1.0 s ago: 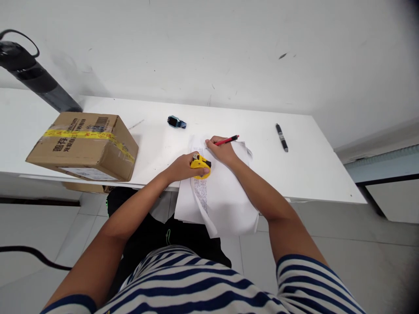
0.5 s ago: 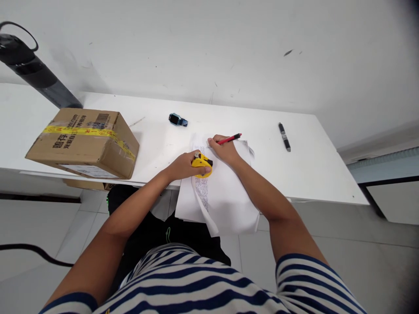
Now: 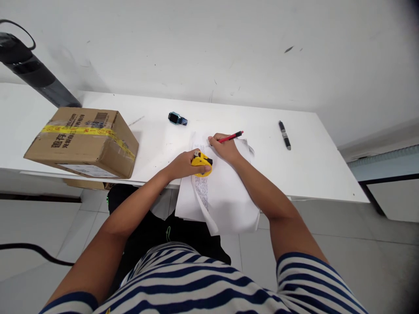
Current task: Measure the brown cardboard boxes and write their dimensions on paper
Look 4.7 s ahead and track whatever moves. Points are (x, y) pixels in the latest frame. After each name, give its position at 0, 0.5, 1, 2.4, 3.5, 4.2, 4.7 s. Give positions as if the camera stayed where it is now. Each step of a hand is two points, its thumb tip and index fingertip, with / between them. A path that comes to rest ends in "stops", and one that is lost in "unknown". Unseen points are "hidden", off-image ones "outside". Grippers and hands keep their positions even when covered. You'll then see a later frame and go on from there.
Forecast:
brown cardboard box with yellow tape: (84, 142) (84, 142) (84, 142) (99, 159) (103, 154) (108, 152) (112, 155)
yellow tape measure: (202, 163) (202, 163) (175, 168) (117, 138) (47, 104) (101, 159) (59, 108)
red pen: (228, 138) (228, 137) (206, 167) (193, 177) stops
left hand: (211, 169)/(199, 164) (211, 168)/(199, 164) (189, 175)/(179, 160) (48, 162)/(47, 143) (41, 154)/(11, 144) (66, 149)/(52, 145) (63, 150)/(50, 147)
right hand: (209, 138)/(216, 145) (209, 138)/(217, 145) (210, 150)/(205, 146) (112, 156)/(129, 139) (27, 114)/(57, 98) (84, 175)/(112, 144) (50, 120)/(73, 106)

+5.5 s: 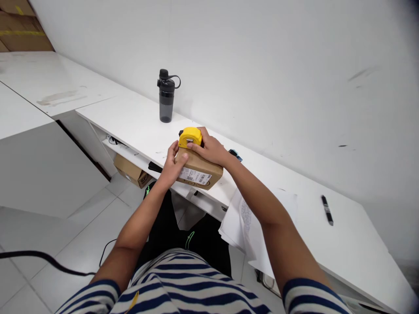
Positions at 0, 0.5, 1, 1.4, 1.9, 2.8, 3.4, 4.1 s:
brown cardboard box with yellow tape: (198, 167) (200, 161) (198, 160) (197, 166) (194, 164) (202, 150) stops
yellow tape measure: (191, 138) (234, 155) (242, 156) (200, 141) (203, 138) (260, 196) (252, 193) (251, 194)
red pen: (254, 196) (254, 196) (254, 196) (254, 196) (253, 189) (253, 180) (282, 183) (280, 181)
left hand: (183, 152)/(177, 141) (185, 155)/(186, 144) (185, 154)/(187, 143) (187, 154)/(179, 139) (182, 147)/(162, 134) (270, 205)/(264, 196) (262, 200)/(255, 192) (262, 201)/(255, 194)
right hand: (187, 145)/(191, 135) (229, 164)/(235, 156) (239, 164)/(243, 157) (197, 150)/(206, 141) (199, 147)/(209, 137) (266, 184)/(258, 177) (268, 171)/(263, 178) (262, 174)/(261, 182)

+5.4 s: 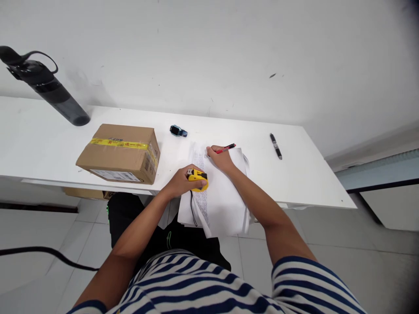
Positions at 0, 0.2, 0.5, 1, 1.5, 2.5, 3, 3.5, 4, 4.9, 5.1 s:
brown cardboard box with yellow tape: (120, 154) (120, 154) (120, 154) (120, 154) (120, 154) (124, 164) (121, 168) (149, 176) (150, 177) (148, 169) (149, 171)
yellow tape measure: (198, 179) (198, 179) (197, 178) (190, 195) (62, 133) (152, 147) (75, 129) (110, 134) (116, 154) (170, 139) (140, 142)
red pen: (223, 149) (224, 149) (223, 148) (207, 164) (193, 174) stops
left hand: (206, 183)/(203, 175) (207, 183)/(202, 175) (207, 182)/(202, 175) (200, 206)/(198, 186) (84, 156)/(51, 140) (98, 164)/(92, 150) (96, 170)/(81, 156) (117, 164)/(108, 150) (128, 168)/(118, 154) (128, 167)/(118, 150) (129, 166)/(118, 149)
right hand: (207, 148)/(211, 157) (208, 148)/(212, 157) (208, 148)/(210, 157) (212, 166)/(208, 146) (52, 157)/(74, 129) (147, 161)/(153, 144) (69, 141)/(80, 120) (103, 143)/(102, 118) (118, 162)/(102, 139) (173, 152)/(170, 123) (141, 156)/(141, 136)

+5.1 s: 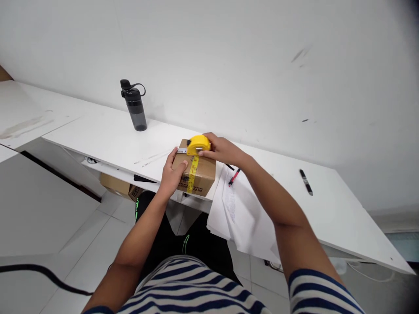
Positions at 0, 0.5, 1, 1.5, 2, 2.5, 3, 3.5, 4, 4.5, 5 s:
brown cardboard box with yellow tape: (195, 169) (196, 170) (195, 169) (189, 174) (192, 174) (192, 175) (190, 178) (191, 176) (194, 173) (185, 167) (189, 153)
yellow tape measure: (199, 145) (218, 137) (213, 140) (175, 144) (204, 149) (214, 158) (205, 165) (213, 171) (226, 181) (168, 137) (244, 164)
left hand: (185, 161)/(177, 147) (183, 163)/(176, 155) (174, 157)/(173, 150) (172, 159)/(167, 150) (171, 159)/(175, 151) (173, 157)/(180, 150) (174, 157)/(180, 149) (173, 156)/(184, 150) (173, 156)/(183, 150) (168, 155)/(160, 140) (218, 183)/(205, 147)
right hand: (199, 154)/(198, 141) (216, 136)/(219, 139) (210, 142)/(213, 139) (175, 152)/(178, 138) (202, 158)/(203, 144) (210, 167)/(214, 144) (202, 171)/(198, 152) (212, 178)/(208, 159) (223, 187)/(221, 167) (174, 144)/(167, 123) (248, 181)/(249, 146)

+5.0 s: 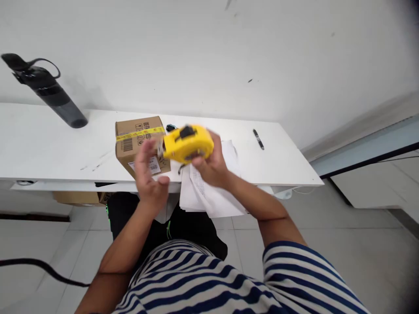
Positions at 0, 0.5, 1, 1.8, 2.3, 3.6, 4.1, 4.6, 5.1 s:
brown cardboard box with yellow tape: (141, 147) (141, 147) (141, 147) (141, 147) (141, 147) (141, 147) (141, 147) (153, 158) (148, 153)
yellow tape measure: (187, 144) (203, 171) (198, 170) (198, 170) (198, 169) hidden (162, 169) (116, 137) (168, 127)
red pen: hidden (197, 149) (213, 142) (213, 142) (215, 142) (210, 148) (199, 156) (172, 177) (172, 177)
left hand: (162, 174)/(143, 135) (209, 175)/(206, 171) (203, 175)/(201, 171) stops
right hand: (193, 162)/(191, 123) (205, 147)/(198, 142) (204, 136)/(200, 146) (201, 141)/(202, 149) (202, 141)/(203, 149) (203, 143)/(201, 146) (167, 188)/(155, 153) (108, 143)/(102, 132) (164, 133)/(159, 125)

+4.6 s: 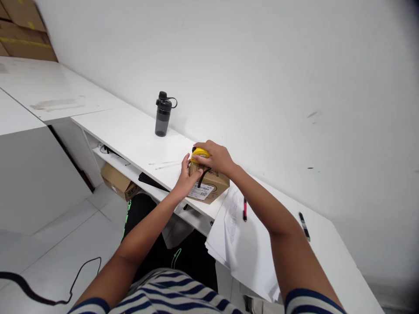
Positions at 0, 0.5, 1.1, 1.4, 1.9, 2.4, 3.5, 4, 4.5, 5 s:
yellow tape measure: (200, 154) (239, 167) (233, 161) (195, 153) (224, 144) (205, 150) (219, 164) (226, 147) (215, 166) (202, 161)
left hand: (201, 169)/(190, 155) (199, 170)/(197, 159) (198, 169)/(196, 157) (200, 169)/(183, 153) (207, 175)/(189, 159) (199, 160)/(195, 151) (197, 160)/(203, 153) (187, 162)/(189, 153) (184, 165)/(181, 161) (197, 170)/(194, 156)
right hand: (195, 156)/(193, 147) (234, 169)/(231, 161) (226, 164)/(226, 151) (192, 157)/(190, 143) (221, 142)/(224, 132) (204, 147)/(202, 142) (218, 162)/(216, 156) (224, 144)/(225, 137) (213, 161)/(211, 154) (202, 163)/(195, 157)

